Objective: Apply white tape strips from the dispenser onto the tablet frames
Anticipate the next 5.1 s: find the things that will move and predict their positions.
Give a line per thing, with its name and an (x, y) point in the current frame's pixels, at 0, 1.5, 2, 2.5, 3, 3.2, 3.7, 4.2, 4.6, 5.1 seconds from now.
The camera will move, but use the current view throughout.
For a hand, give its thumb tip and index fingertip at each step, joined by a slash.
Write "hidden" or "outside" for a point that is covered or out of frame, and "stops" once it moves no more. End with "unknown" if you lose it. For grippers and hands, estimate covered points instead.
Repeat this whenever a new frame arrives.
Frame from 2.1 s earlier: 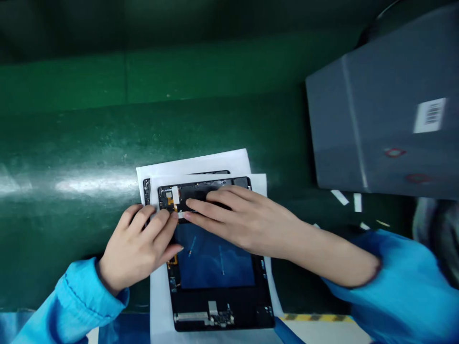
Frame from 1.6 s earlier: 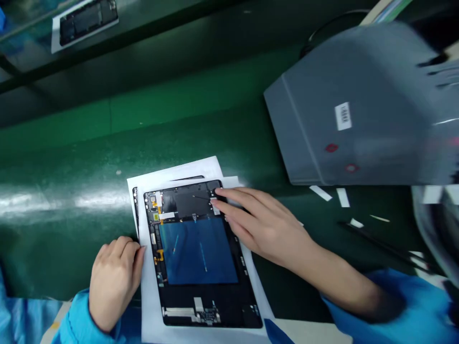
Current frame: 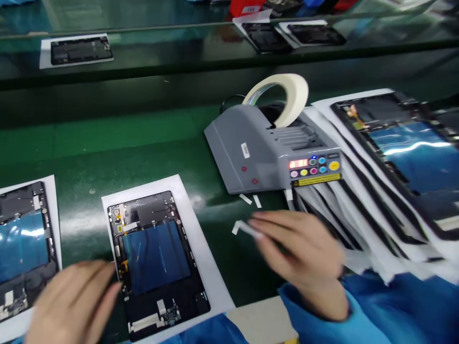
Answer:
white tape strip: (245, 228) (193, 230) (191, 231) (181, 229) (180, 231) (180, 232) (180, 231) stops
right hand: (257, 224)/(249, 218) (200, 225)/(191, 224) (197, 226)/(188, 223) (184, 226)/(177, 210) (182, 229)/(176, 208) (183, 229)/(177, 209) (183, 229)/(177, 211) (185, 227)/(177, 213) stops

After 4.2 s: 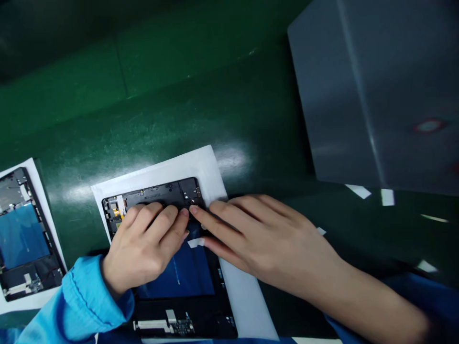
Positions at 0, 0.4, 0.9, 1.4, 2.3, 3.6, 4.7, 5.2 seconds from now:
white tape strip: (196, 243) (197, 242) (197, 240) (196, 240) (195, 240) (194, 240) (201, 248) (196, 254)
left hand: (180, 230)/(187, 212) (180, 231)/(188, 214) (182, 231)/(190, 214) (182, 231)/(189, 216) (181, 231)/(189, 214) (181, 229)/(188, 215) (179, 227)/(185, 212) (187, 209)/(191, 195)
right hand: (204, 232)/(193, 209) (206, 229)/(195, 208) (206, 232)/(195, 212) (200, 234)/(194, 212) (201, 232)/(193, 210) (202, 231)/(191, 217) (215, 246)/(205, 235) (201, 247)/(198, 215)

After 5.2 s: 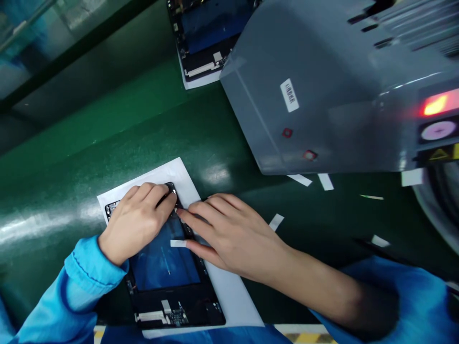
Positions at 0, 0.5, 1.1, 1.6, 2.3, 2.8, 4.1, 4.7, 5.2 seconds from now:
open black tablet frame on white sheet: (163, 255) (163, 255) (163, 255) (163, 255) (163, 255) (163, 255) (163, 255) (163, 255) (118, 251)
white tape strip: (179, 244) (179, 245) (179, 245) (176, 209) (173, 209) (171, 209) (172, 209) (176, 217) (123, 209)
left hand: (170, 208)/(173, 198) (170, 211)/(172, 202) (165, 216)/(165, 211) (163, 217)/(167, 211) (165, 217)/(168, 214) (165, 217)/(168, 213) (166, 216)/(167, 215) (85, 287)/(107, 260) (74, 259)/(86, 252)
right hand: (182, 238)/(179, 213) (182, 239)/(177, 214) (181, 241)/(175, 212) (186, 211)/(178, 203) (179, 214)/(173, 209) (177, 214)/(175, 212) (181, 227)/(172, 210) (190, 242)/(178, 225) (152, 188)/(150, 176)

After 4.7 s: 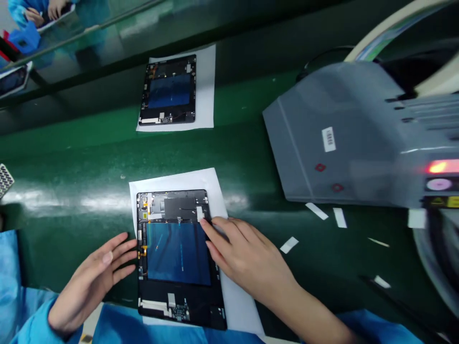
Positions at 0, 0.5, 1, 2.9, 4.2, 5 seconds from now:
open black tablet frame on white sheet: (178, 254) (132, 233) (73, 210) (76, 197) (76, 197) hidden
open black tablet frame on white sheet: (169, 91) (169, 91) (156, 109) (192, 247) stops
white tape strip: (200, 214) (149, 196) (78, 181) (90, 165) (90, 165) hidden
white tape strip: (417, 219) (417, 219) hidden (263, 235) (160, 192) (161, 192)
left hand: (108, 251)/(125, 237) (98, 226)/(104, 225) (46, 226)/(47, 217) (177, 313)/(173, 295) (167, 221)/(166, 202) (167, 221)/(165, 200)
right hand: (210, 238)/(200, 222) (186, 182)/(185, 172) (149, 148)/(148, 137) (276, 242)/(267, 242) (167, 200)/(164, 195) (194, 244)/(185, 233)

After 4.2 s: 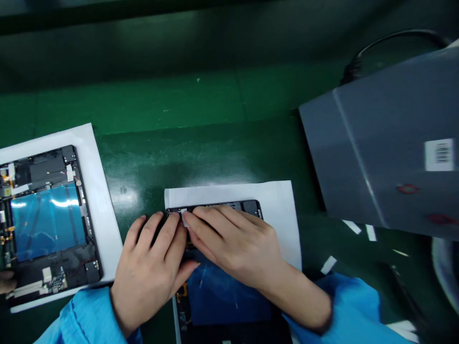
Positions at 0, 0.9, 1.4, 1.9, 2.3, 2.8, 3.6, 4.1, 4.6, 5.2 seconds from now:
white tape strip: hidden outside outside (408, 335) (218, 311) (199, 292) (227, 278) (207, 273) (213, 275) (202, 255)
left hand: (196, 256)/(186, 225) (192, 253)/(185, 221) (182, 240)/(186, 212) (182, 247)/(183, 223) (191, 277)/(188, 252) (191, 280)/(190, 251) (192, 274)/(192, 248) (193, 277)/(191, 248) (196, 282)/(193, 247) (193, 280)/(192, 248)
right hand: (192, 224)/(185, 216) (244, 293)/(226, 275) outside (334, 306)/(309, 292) (221, 286)/(202, 259) (205, 275)/(192, 245) (231, 267)/(215, 241) (216, 263)/(201, 238) (220, 264)/(204, 239) (213, 252)/(196, 242)

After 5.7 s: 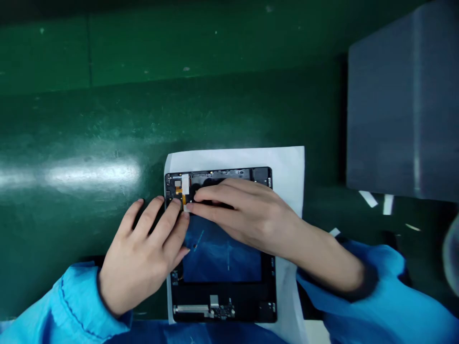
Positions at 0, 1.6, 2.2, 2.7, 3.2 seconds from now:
open black tablet frame on white sheet: (221, 247) (221, 247) (169, 231) hidden hidden
white tape strip: (185, 183) (185, 183) (148, 162) hidden hidden
white tape strip: (189, 208) (192, 204) (159, 190) hidden hidden
left hand: (186, 244)/(188, 214) (117, 234)/(129, 197) (148, 249)/(146, 221) unknown
right hand: (208, 206)/(190, 210) (265, 230)/(248, 217) (316, 248)/(291, 231) unknown

